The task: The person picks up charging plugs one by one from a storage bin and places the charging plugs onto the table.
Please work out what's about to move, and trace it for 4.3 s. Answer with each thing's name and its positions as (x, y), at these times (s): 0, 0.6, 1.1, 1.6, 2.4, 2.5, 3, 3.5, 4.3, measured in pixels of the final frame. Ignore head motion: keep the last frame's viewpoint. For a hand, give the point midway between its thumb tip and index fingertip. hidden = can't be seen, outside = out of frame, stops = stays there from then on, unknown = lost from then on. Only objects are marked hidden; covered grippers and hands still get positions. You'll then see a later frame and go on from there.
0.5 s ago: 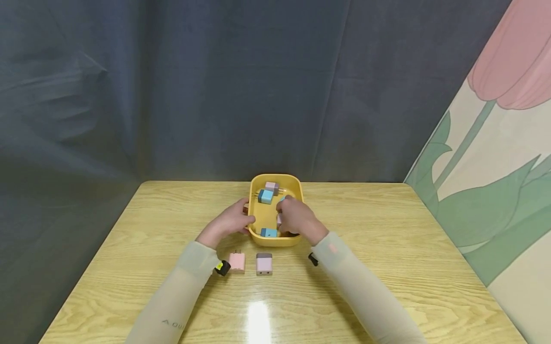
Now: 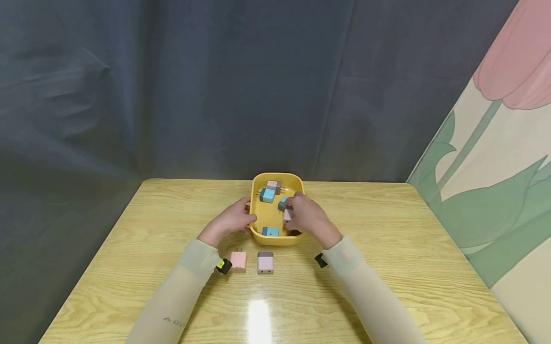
pink and gray charging plug: (288, 214) (296, 219) (297, 237) (291, 259) (288, 264) (287, 264) (288, 265) hidden hidden
right hand: (292, 217) (300, 221) (300, 241) (299, 262) (297, 266) (297, 266) (297, 264) (295, 264) (292, 262)

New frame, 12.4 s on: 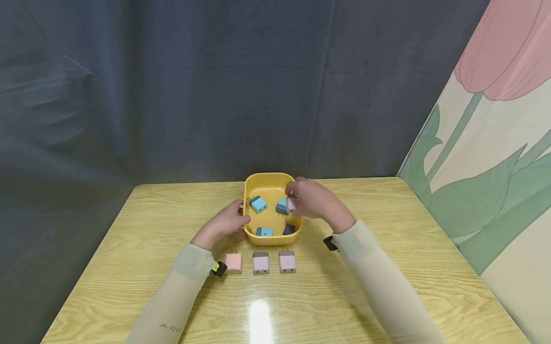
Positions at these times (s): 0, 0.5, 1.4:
pink and gray charging plug: (292, 204) (307, 225) (315, 245)
right hand: (296, 205) (311, 226) (320, 248)

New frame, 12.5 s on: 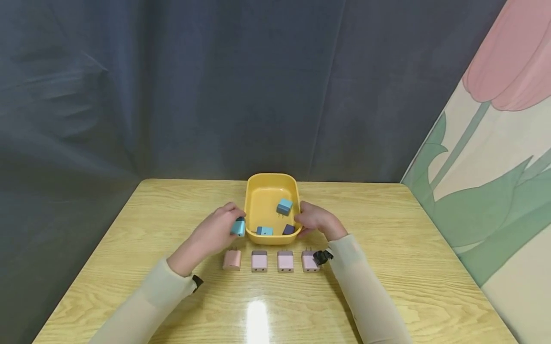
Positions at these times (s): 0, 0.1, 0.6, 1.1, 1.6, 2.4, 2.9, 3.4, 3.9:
blue and gray charging plug: (239, 226) (237, 231) (233, 258) (234, 279) (232, 290) (231, 290) (230, 291) (231, 290) (233, 286)
left hand: (248, 225) (245, 230) (241, 259) (237, 277) (236, 286) (238, 280) (236, 283) (239, 285) (244, 284)

